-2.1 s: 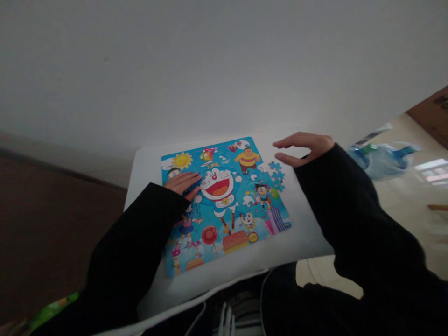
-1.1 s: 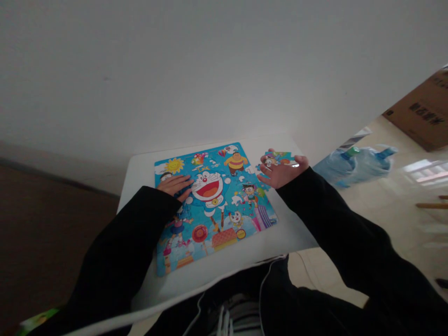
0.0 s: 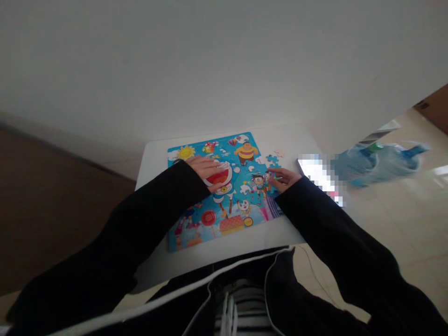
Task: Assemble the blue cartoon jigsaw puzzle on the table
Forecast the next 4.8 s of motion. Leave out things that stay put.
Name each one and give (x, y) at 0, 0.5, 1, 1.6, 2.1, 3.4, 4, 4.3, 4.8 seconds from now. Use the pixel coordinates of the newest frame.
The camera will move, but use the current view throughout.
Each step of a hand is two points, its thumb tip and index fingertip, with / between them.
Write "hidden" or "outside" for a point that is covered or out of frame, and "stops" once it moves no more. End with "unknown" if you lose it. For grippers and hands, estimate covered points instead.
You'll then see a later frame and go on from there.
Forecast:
left hand: (221, 184)/(224, 171) (257, 193)/(261, 182) (256, 192)/(260, 182) (253, 190)/(260, 180) (254, 191)/(260, 182) (258, 197)/(263, 186) (258, 198)/(263, 186) (257, 200)/(262, 188) (231, 213)/(236, 203)
right hand: (266, 179)/(266, 170) (264, 179)/(264, 170) (262, 182)/(262, 175) (262, 181)/(260, 178) (265, 186)/(261, 179) (281, 171)/(276, 164) (278, 182)/(272, 172) (282, 181)/(278, 172) (273, 180)/(270, 170)

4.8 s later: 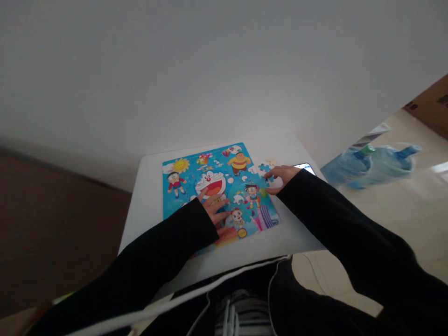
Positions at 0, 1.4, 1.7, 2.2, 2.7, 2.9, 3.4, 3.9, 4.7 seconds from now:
blue jigsaw piece: (270, 179) (200, 192) (203, 192) (203, 185) (203, 184) (204, 183) (228, 182) hidden hidden
left hand: (225, 224)/(230, 213) (196, 197)/(199, 183) (201, 186)/(198, 173) (188, 177)/(189, 173) (190, 196)/(190, 191) (190, 199)/(190, 189) (194, 217)/(193, 201) (199, 227)/(201, 213) (199, 240)/(202, 233)
right hand: (265, 189)/(263, 179) (207, 199)/(202, 187) (208, 197)/(205, 185) (207, 190)/(205, 179) (208, 187)/(207, 175) (209, 187)/(205, 173) (226, 185)/(225, 175) (242, 207)/(237, 196) (215, 242)/(205, 233)

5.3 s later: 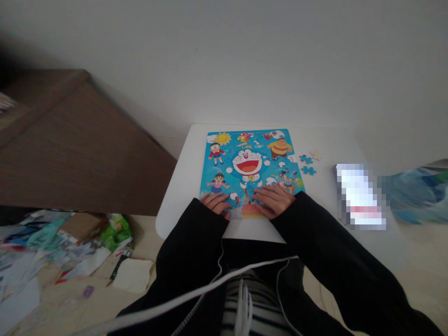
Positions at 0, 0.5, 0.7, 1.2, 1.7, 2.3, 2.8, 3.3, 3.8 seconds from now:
blue jigsaw piece: (256, 201) (242, 197) (243, 196) (234, 200) stops
left hand: (229, 209)/(230, 207) (232, 208)/(229, 208) (232, 207)/(230, 206) (229, 207)/(227, 203) (225, 187)/(222, 180) (227, 187)/(228, 180) (226, 185)/(225, 176) stops
right hand: (256, 204)/(250, 196) (245, 198)/(242, 193) (245, 197)/(243, 190) (246, 198)/(243, 184) (231, 174)/(225, 162) (231, 173)/(226, 163) (229, 170)/(230, 166) (230, 168)/(231, 168) (234, 170)/(231, 166)

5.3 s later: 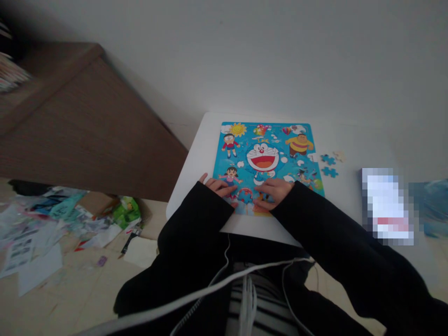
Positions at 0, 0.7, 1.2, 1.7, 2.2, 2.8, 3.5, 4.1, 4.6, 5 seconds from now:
blue jigsaw piece: (246, 195) (242, 186) (242, 152) (240, 150) (242, 153) (240, 152) (244, 153) (267, 182) (266, 193) (242, 172)
left hand: (237, 203)/(236, 187) (244, 192)/(237, 193) (240, 172)/(241, 160) (240, 172)/(241, 161) (240, 169)/(240, 162) (240, 171)/(241, 162) (241, 171)/(242, 161) (240, 170)/(242, 160) (238, 177)/(237, 163) (238, 180)/(233, 172)
right hand: (253, 200)/(253, 190) (246, 186)/(243, 181) (246, 151)/(243, 148) (244, 149)/(242, 147) (245, 148)/(242, 149) (244, 152)/(241, 151) (251, 150)/(248, 150) (266, 185)/(259, 174) (261, 197)/(258, 187) (250, 178)/(248, 168)

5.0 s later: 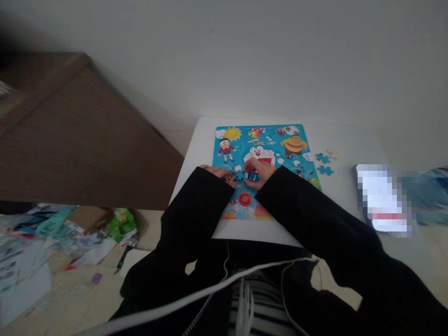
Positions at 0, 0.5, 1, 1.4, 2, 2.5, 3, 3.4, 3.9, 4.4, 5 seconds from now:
right hand: (248, 181)/(245, 171) (246, 179)/(244, 171) (238, 181)/(240, 177) (245, 175)/(240, 172) (244, 178)/(238, 172) (283, 158)/(279, 148) (259, 184)/(260, 173) (247, 175)/(249, 172) (242, 178)/(240, 176) stops

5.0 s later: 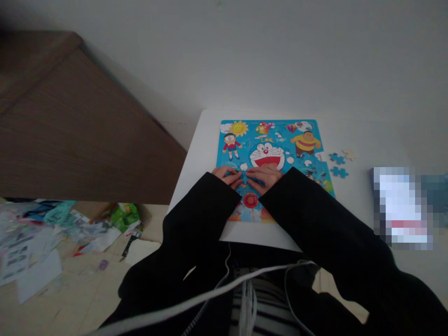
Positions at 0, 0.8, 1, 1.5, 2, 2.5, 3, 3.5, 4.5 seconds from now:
blue jigsaw piece: (244, 176) (244, 177) (243, 176) (248, 175) (249, 175) (245, 175) (270, 170) (309, 169) (298, 164)
left hand: (242, 178)/(242, 175) (240, 180)/(240, 170) (239, 177)/(241, 171) (241, 180)/(241, 171) (242, 180)/(240, 171) (243, 180)/(243, 170) (245, 181)/(246, 175) (246, 188)/(245, 179) (232, 194)/(233, 187)
right hand: (247, 179)/(244, 175) (249, 178)/(245, 174) (248, 179)/(245, 175) (254, 171)/(250, 169) (256, 172)/(252, 173) (249, 176)/(250, 173) (273, 167)/(276, 165) (313, 168)/(314, 166) (306, 163)/(304, 161)

